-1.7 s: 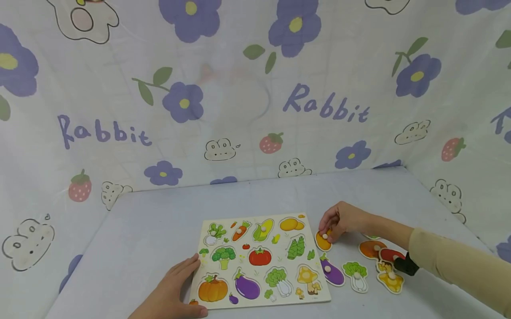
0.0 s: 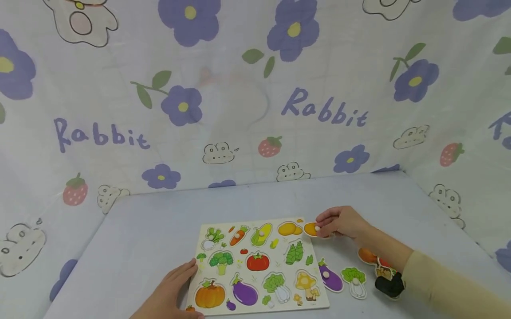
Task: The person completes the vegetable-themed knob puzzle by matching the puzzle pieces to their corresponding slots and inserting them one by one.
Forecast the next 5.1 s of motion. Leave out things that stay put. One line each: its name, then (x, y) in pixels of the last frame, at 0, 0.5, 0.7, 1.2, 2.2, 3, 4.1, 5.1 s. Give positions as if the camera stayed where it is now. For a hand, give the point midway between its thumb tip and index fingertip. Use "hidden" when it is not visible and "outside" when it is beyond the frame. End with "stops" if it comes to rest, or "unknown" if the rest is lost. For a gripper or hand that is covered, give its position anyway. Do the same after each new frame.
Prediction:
orange-yellow potato puzzle piece: (316, 229) (290, 228) stops
right hand: (314, 220) (294, 219) (289, 217) stops

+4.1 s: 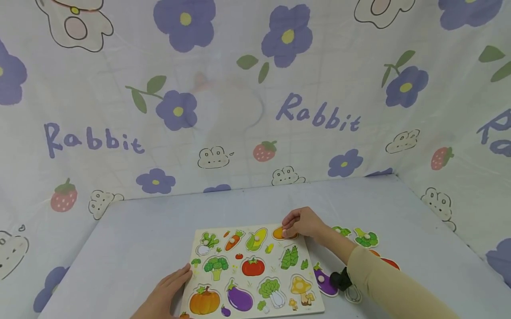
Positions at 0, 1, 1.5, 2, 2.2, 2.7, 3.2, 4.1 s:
right hand: (285, 223) (284, 222) (307, 211) (341, 205) (352, 210) (365, 216) (362, 225) (358, 229)

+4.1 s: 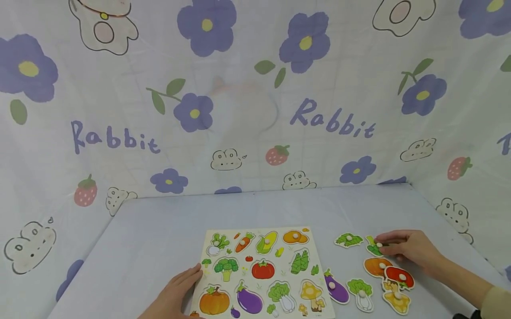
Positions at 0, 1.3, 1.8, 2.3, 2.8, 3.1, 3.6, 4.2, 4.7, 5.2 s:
green broccoli puzzle piece: (375, 245) (360, 230) (315, 237) (250, 268) (238, 267) (236, 269) (236, 269) (227, 268) stops
right hand: (370, 237) (355, 223) (316, 232) (256, 258) (245, 256) (243, 257) (243, 256) (235, 256) stops

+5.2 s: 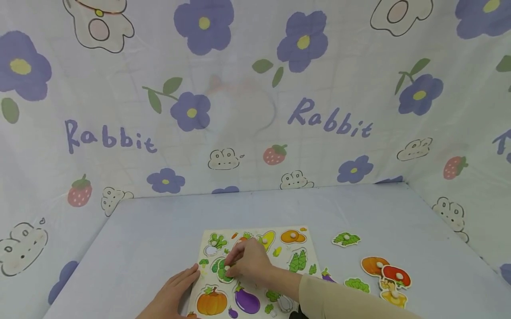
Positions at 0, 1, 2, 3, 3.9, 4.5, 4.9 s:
right hand: (233, 259) (230, 256) (229, 256) (230, 256) (230, 256) (247, 231) (284, 219)

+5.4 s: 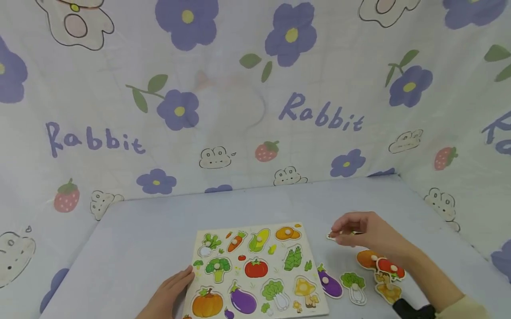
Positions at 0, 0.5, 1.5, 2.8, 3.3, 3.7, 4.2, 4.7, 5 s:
red tomato puzzle piece: (390, 269) (390, 267) (392, 268) (340, 236) (284, 238) (265, 256) (254, 267) stops
right hand: (331, 227) (382, 256) (386, 257) (337, 229) (286, 231) (270, 243) (261, 252) stops

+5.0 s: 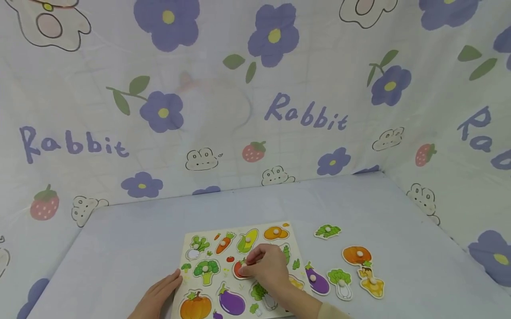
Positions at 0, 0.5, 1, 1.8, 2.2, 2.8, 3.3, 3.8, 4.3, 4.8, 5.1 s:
right hand: (249, 256) (248, 257) (248, 255) (248, 258) (248, 258) (248, 258) (249, 255) (270, 238) (272, 240) (285, 241) (320, 224)

